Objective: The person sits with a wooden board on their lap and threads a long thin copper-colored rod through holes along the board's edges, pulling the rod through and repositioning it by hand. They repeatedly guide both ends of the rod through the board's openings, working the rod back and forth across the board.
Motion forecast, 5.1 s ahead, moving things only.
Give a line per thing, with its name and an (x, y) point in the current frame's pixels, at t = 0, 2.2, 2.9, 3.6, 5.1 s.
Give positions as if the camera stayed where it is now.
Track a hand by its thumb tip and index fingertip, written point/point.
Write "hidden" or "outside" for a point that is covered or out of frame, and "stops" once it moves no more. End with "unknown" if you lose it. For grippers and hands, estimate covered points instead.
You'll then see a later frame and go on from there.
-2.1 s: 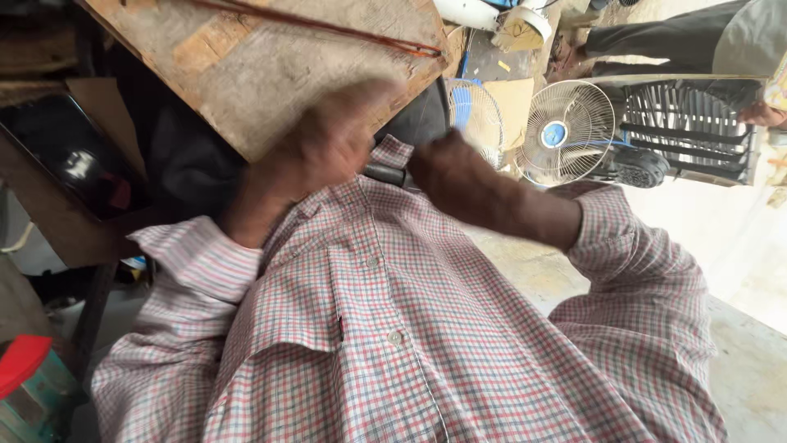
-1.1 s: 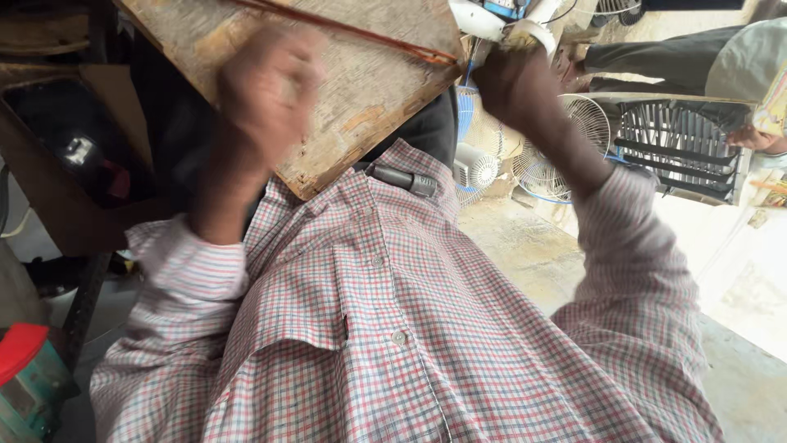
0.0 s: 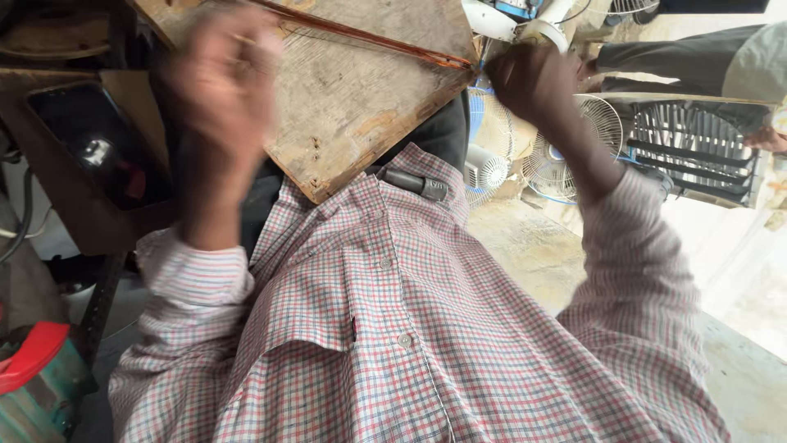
copper wire coil: (342, 31) (335, 35) (328, 36) (320, 37) (316, 38)
left hand: (268, 41)/(263, 31) (224, 42)/(218, 33) (215, 67)/(188, 25) (170, 33)/(161, 8) (354, 113)/(364, 85)
right hand: (482, 54)/(489, 68) (482, 51)/(487, 51) (237, 65)/(256, 69) (468, 17)/(469, 20) (451, 164)/(451, 165)

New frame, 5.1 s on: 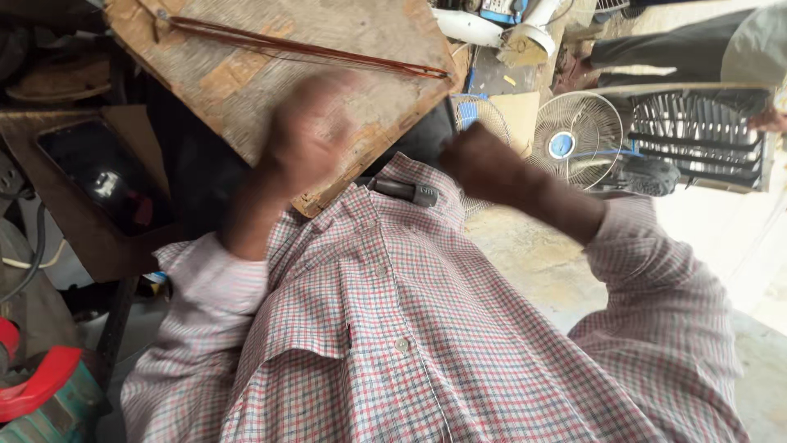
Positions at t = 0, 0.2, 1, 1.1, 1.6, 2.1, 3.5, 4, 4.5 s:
copper wire coil: (307, 49) (308, 51) (315, 52) (316, 52) (261, 47) (318, 48) (306, 47) hidden hidden
left hand: (349, 116)/(355, 86) (372, 182)/(390, 154) (158, 42)/(146, 25) (208, 52)/(202, 38) (285, 131)/(282, 114) (122, 29)/(103, 12) (266, 69)/(258, 53) (204, 80)/(197, 87) (156, 40)/(137, 26)
right hand: (453, 162)/(453, 163) (389, 189)/(403, 190) unknown

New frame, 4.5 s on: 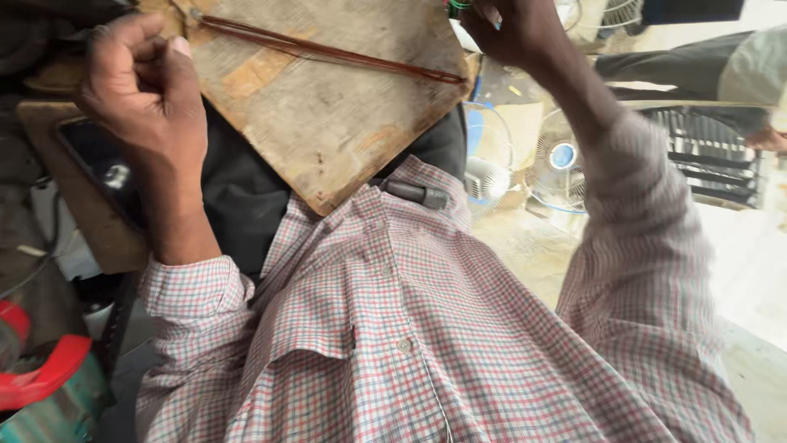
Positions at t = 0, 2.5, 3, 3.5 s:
left hand: (180, 43)/(164, 30) (306, 96)/(304, 81) (188, 72)/(185, 72) (198, 59)/(191, 55)

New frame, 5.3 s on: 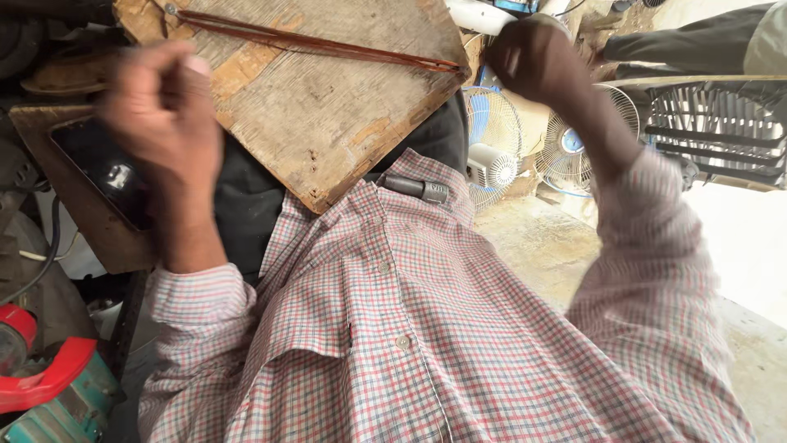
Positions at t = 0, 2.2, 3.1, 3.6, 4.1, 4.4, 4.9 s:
wooden board: (310, 64) (310, 64) (310, 64) (310, 64) (310, 64) (311, 66) (293, 78)
copper wire coil: (317, 43) hidden (277, 62) (265, 87) (301, 76) (300, 76) (293, 64)
left hand: (204, 59)/(198, 54) outside (502, 288)/(509, 288) (483, 313)/(478, 315) (383, 152)/(391, 139) (284, 107)/(293, 103) (330, 134)/(330, 130)

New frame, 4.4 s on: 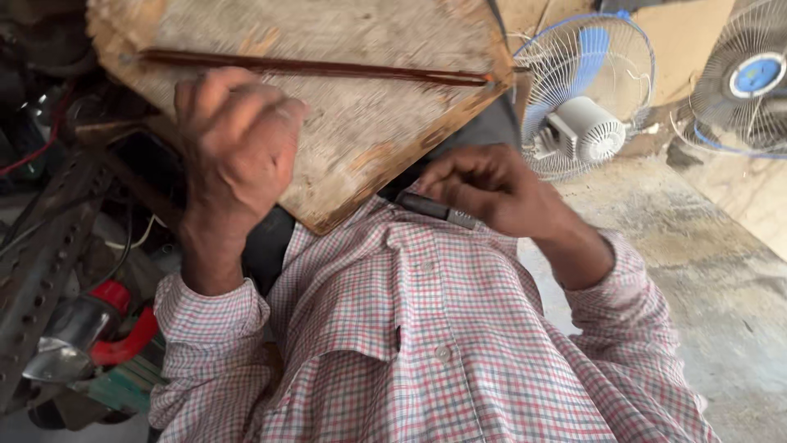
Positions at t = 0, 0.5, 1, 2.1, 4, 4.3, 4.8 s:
wooden board: (307, 74) (295, 80) (299, 74) (281, 73) stops
copper wire coil: (314, 68) (314, 42) (306, 49) (279, 55) outside outside (294, 59)
left hand: (294, 112)/(301, 108) (356, 128)/(355, 126) (370, 125)/(364, 118) (427, 7)/(412, 12) (153, 70)/(140, 63) (220, 68)/(216, 64) (334, 124)/(331, 112)
right hand: (443, 192)/(427, 190) (478, 168)/(462, 167) (382, 188)/(360, 177) (716, 60)/(709, 80) outside (544, 33)/(552, 39) (433, 176)/(429, 162)

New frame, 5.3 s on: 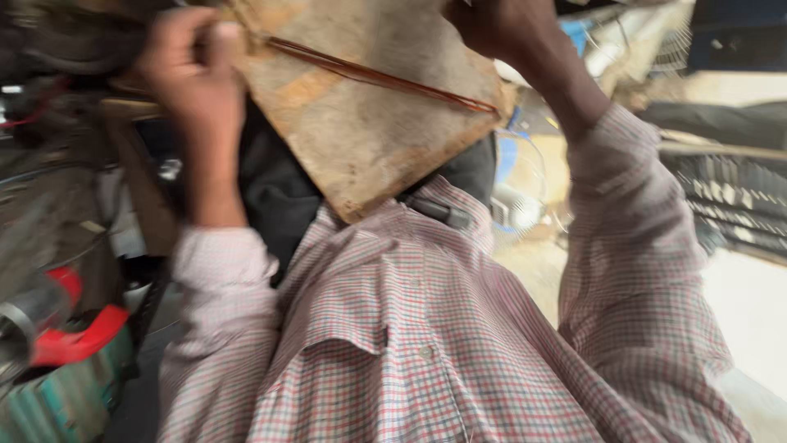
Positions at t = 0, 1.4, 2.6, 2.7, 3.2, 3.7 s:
copper wire coil: (379, 78) (377, 74) (388, 76) (386, 76) (295, 44) (392, 75)
left hand: (226, 28)/(213, 20) (225, 69)/(216, 60) (218, 48)/(208, 45) (270, 86)/(262, 76) (289, 103)/(285, 98) (271, 74)/(270, 61)
right hand: (473, 23)/(481, 20) (508, 58)/(514, 63) (504, 48)/(511, 48) (520, 124)/(529, 128) (306, 86)/(348, 94) (543, 79)/(549, 100)

